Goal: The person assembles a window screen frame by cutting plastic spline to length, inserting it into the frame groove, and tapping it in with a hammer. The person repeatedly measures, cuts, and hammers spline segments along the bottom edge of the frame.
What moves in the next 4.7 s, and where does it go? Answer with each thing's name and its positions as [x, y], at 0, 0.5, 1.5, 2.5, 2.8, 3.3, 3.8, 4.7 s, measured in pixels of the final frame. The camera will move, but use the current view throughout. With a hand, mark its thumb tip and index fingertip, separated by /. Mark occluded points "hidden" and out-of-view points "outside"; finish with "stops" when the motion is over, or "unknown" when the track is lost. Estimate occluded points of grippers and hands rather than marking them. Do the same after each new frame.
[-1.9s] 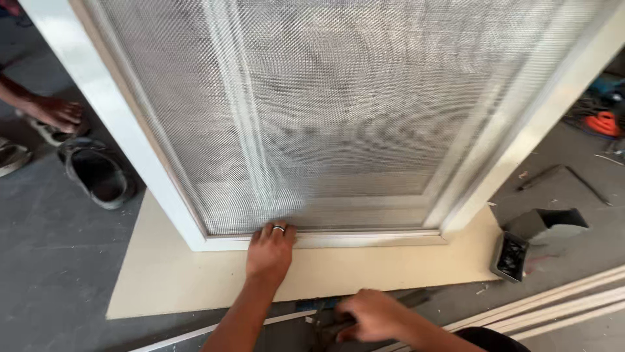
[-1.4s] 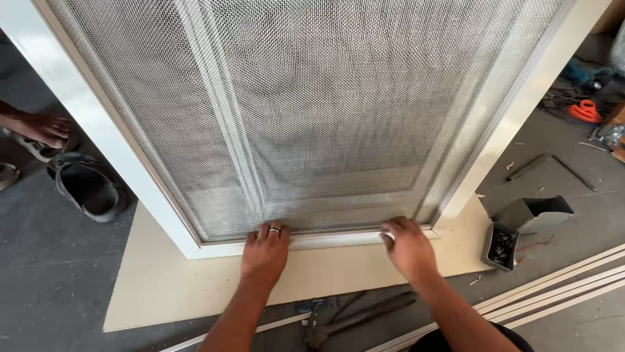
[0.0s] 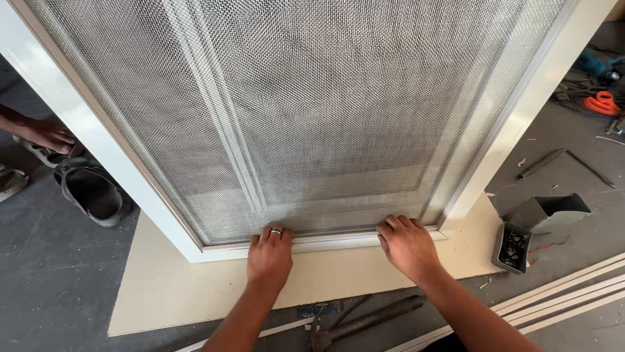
claw hammer: [361, 322] [361, 322] [361, 322] [352, 274] [362, 227] [380, 234] [405, 230] [503, 235]
left hand: [285, 244]/[286, 235] [288, 249]/[291, 238] [303, 250]/[304, 238] stops
right hand: [382, 236]/[383, 232] [378, 242]/[379, 232] [348, 251]/[340, 238] [359, 286]/[358, 271] [360, 235]/[359, 222] [364, 242]/[353, 228] [389, 233]/[388, 219] [458, 239]/[453, 226]

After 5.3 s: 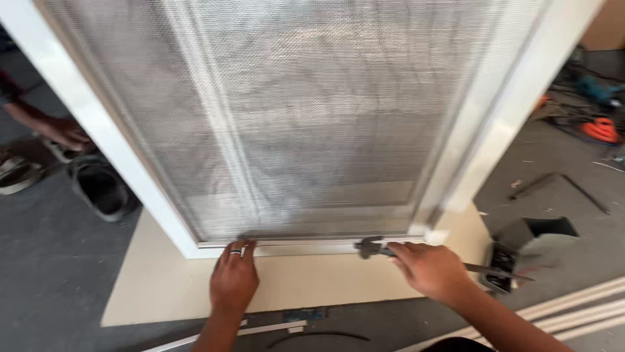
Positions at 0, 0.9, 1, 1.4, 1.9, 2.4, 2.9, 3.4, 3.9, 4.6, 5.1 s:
white window frame with mesh screen: [308, 121] [308, 121] [308, 121] [308, 121] [308, 121] [308, 121] [308, 121] [308, 121] [308, 121] [314, 101] [311, 87]
claw hammer: [420, 257] [303, 247] [314, 251] [293, 253] [266, 240] [251, 239] [275, 245] [302, 238] [344, 307] [335, 348] [335, 348]
left hand: [249, 260]/[252, 241] [240, 276]/[243, 249] [235, 280]/[234, 252] [193, 285]/[180, 271] [201, 270]/[185, 247] [201, 272]/[184, 247] [203, 271]/[186, 248] [207, 271]/[190, 248] [211, 271]/[192, 247] [139, 128]/[127, 127] [136, 113]/[89, 109]
right hand: [393, 262]/[391, 245] [276, 250]/[278, 236] [278, 257]/[279, 244] [261, 266]/[259, 256] [225, 242]/[226, 226] [220, 241]/[218, 224] [232, 252]/[234, 237] [264, 244]/[268, 230] [304, 321]/[311, 299] [476, 133]/[537, 121] [546, 82]/[533, 93]

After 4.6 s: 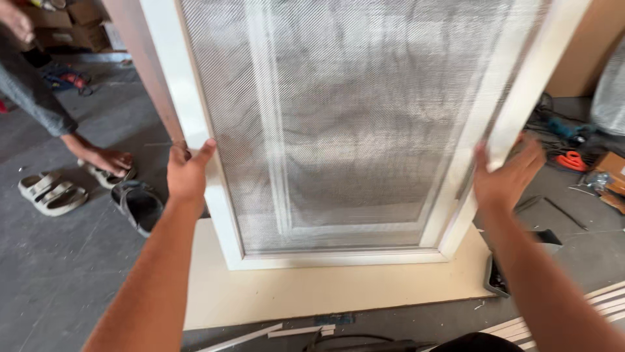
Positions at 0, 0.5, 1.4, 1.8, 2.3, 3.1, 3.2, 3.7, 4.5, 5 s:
white window frame with mesh screen: [352, 125] [348, 116] [305, 92] [341, 70] [331, 131] [339, 133] [333, 134] [339, 154] [334, 156] [334, 156]
long white plastic spline strip: [239, 340] [239, 340] [239, 340] [239, 340] [239, 340] [239, 340] [239, 340] [199, 342] [259, 287] [316, 249]
left hand: [212, 145]/[195, 145] [218, 133]/[178, 130] [126, 78]/[70, 53] [100, 66]/outside [109, 86]/outside [219, 203]/[178, 186] [217, 204]/[186, 191] [244, 310]/[227, 292] [288, 298]/[304, 279] [247, 270]/[229, 257]
right hand: [477, 151]/[523, 141] [527, 112]/[519, 121] [590, 118]/[555, 115] [456, 220]/[440, 210] [589, 171]/outside [485, 201]/[497, 194] [477, 197]/[488, 189] [457, 214]/[485, 207] [337, 296]/[332, 281] [405, 251]/[410, 250]

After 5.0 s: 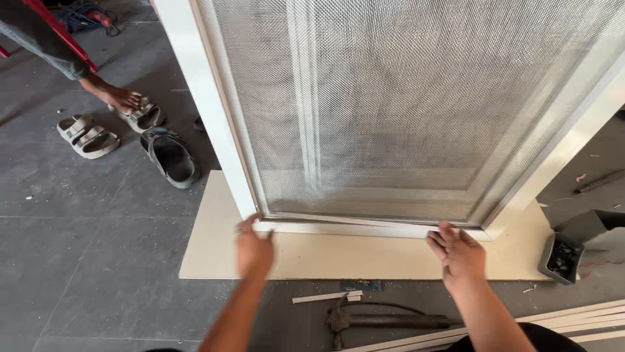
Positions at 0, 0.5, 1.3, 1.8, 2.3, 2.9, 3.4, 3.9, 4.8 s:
claw hammer: [386, 321] [386, 321] [386, 321] [386, 321] [390, 294] [363, 212] [325, 205] [326, 206] [449, 276]
long white plastic spline strip: [352, 221] [346, 219] [345, 216] [344, 219] [340, 212] [340, 213] [357, 216] [362, 215] [338, 217]
left hand: [273, 233]/[255, 218] [264, 218]/[240, 216] [265, 218]/[240, 215] [268, 218]/[243, 217] [321, 224]/[326, 213] [324, 221]/[323, 212] [326, 223]/[322, 208] [331, 227]/[326, 209] [320, 218]/[322, 210]
right hand: [449, 230]/[453, 229] [417, 227]/[413, 228] [418, 218]/[430, 227] [367, 297]/[371, 282] [380, 297]/[368, 278] [317, 209]/[318, 193] [288, 211]/[285, 197] [285, 215]/[281, 201] [445, 252]/[441, 255]

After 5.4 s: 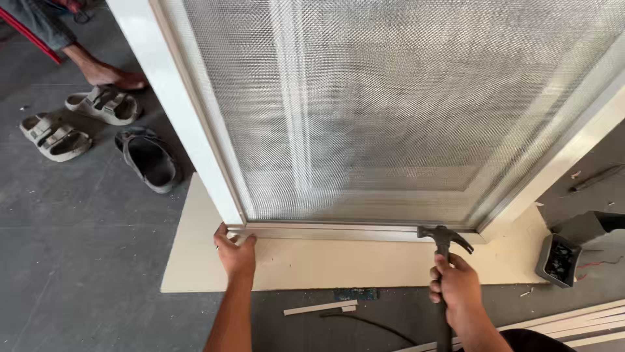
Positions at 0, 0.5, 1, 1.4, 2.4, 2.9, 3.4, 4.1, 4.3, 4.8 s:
claw hammer: [443, 277] [451, 284] [479, 230] [473, 228] [407, 212] [360, 216] [328, 204] [312, 233] [348, 246] [460, 311]
long white plastic spline strip: [327, 227] [333, 227] [334, 227] [333, 227] [338, 227] [331, 224] [344, 227] stops
left hand: [254, 239]/[225, 226] [274, 236]/[253, 228] [368, 236]/[372, 227] [366, 237]/[370, 228] [321, 243]/[327, 225] [293, 248]/[298, 225] [255, 240]/[239, 228] [249, 239]/[234, 223] [249, 233]/[236, 224] [333, 271]/[336, 259]
right hand: [439, 259]/[436, 262] [447, 257]/[442, 263] [462, 237]/[466, 226] [448, 237]/[449, 225] [385, 218]/[395, 211] [341, 222]/[348, 213] [311, 210]/[316, 199] [287, 232]/[291, 221] [336, 247]/[344, 248] [443, 286]/[446, 296]

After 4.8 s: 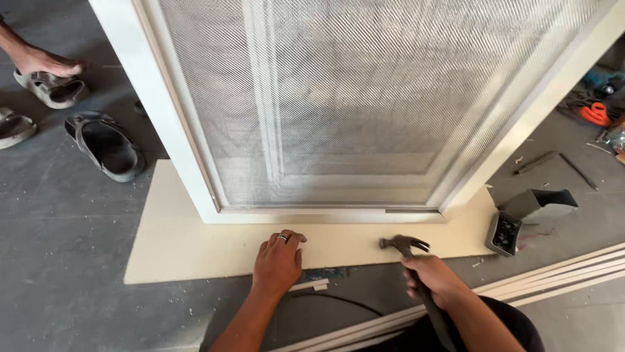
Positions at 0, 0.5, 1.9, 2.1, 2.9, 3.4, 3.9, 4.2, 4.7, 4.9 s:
claw hammer: [418, 282] [415, 268] [415, 268] [415, 268] [518, 266] [525, 263] [508, 256] [509, 254] [490, 262] [473, 268]
short white plastic spline strip: [307, 286] [307, 286] [432, 205] [429, 207] [429, 211] [429, 209] [430, 207] [429, 208] [423, 196] [416, 197]
left hand: [299, 252]/[302, 240] [296, 259]/[296, 247] [397, 219]/[399, 204] [396, 221]/[399, 205] [396, 220]/[396, 204] [396, 221]/[396, 203] [398, 220]/[397, 204] [396, 221]/[395, 204] [392, 213]/[390, 200] [379, 209]/[377, 202]
right hand: [403, 261]/[406, 270] [353, 280]/[342, 264] [455, 212]/[452, 210] [455, 214]/[455, 209] [506, 257]/[506, 262] [512, 257]/[510, 253] [494, 245]/[497, 256] [493, 246]/[495, 253] [478, 252]/[480, 259] [460, 252]/[464, 259]

